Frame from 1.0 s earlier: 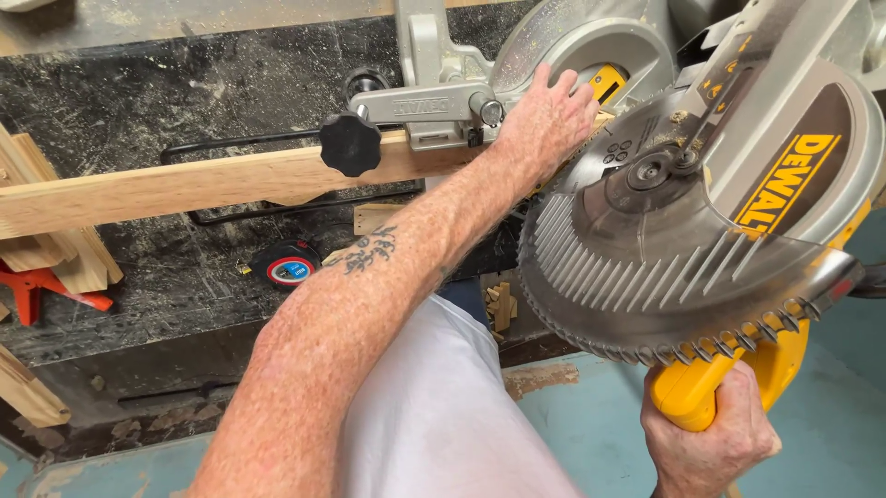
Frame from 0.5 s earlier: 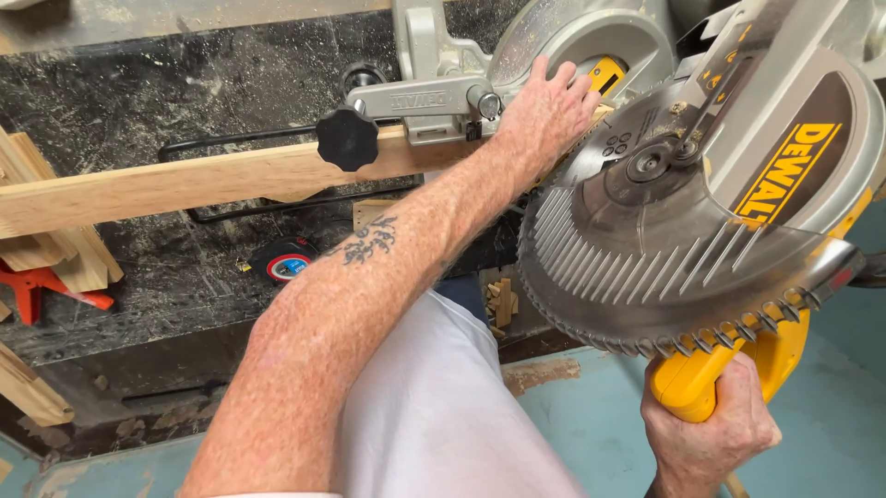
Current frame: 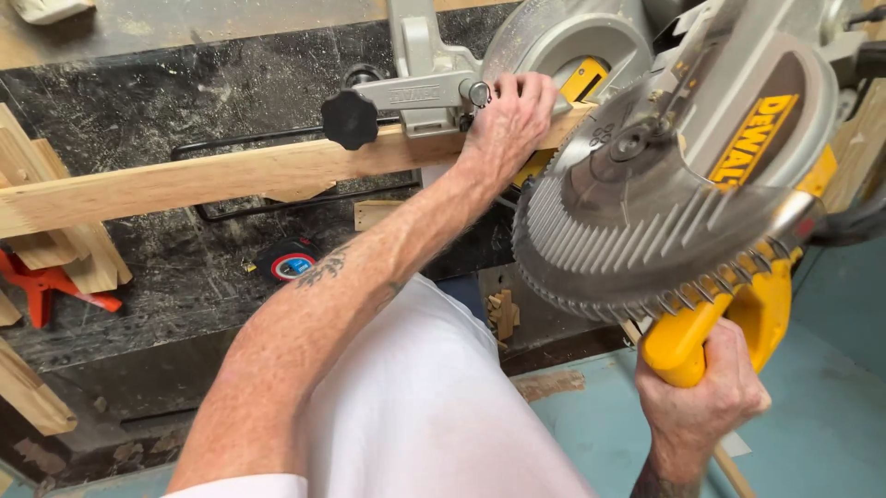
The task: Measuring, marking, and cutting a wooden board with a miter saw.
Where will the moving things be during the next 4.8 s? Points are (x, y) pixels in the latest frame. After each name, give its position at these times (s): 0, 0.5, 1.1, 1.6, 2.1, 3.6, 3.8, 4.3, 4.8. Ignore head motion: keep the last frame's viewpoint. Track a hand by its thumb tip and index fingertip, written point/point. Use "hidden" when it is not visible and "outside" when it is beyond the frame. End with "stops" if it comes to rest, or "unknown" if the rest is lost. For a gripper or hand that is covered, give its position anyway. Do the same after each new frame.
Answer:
DeWalt miter saw head with yellow handle: (692, 180) (690, 187) (715, 189) (737, 196) (733, 197) (696, 196) (695, 194) (694, 196) (687, 193)
left hand: (524, 106)/(527, 83) (517, 117)/(531, 92) (524, 120)/(534, 97) stops
right hand: (666, 336)/(690, 344) (668, 341)/(692, 351) (686, 336)/(726, 362) (725, 333)/(772, 384) (724, 347)/(780, 403) (663, 336)/(701, 377) (664, 338)/(699, 374) (661, 340)/(698, 377) (654, 337)/(685, 372)

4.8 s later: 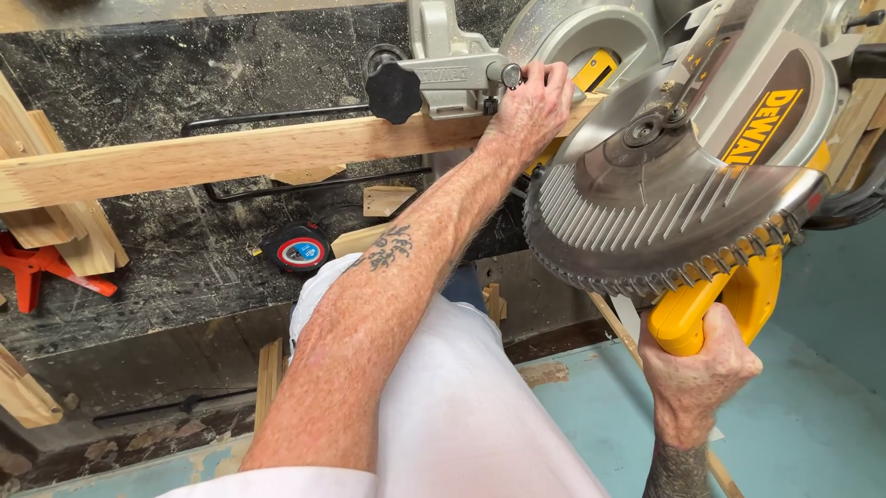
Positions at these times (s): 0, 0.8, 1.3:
DeWalt miter saw head with yellow handle: (696, 172) (685, 172) (662, 172)
right hand: (661, 309)/(692, 341) (649, 311)/(672, 335) (612, 285)/(629, 317)

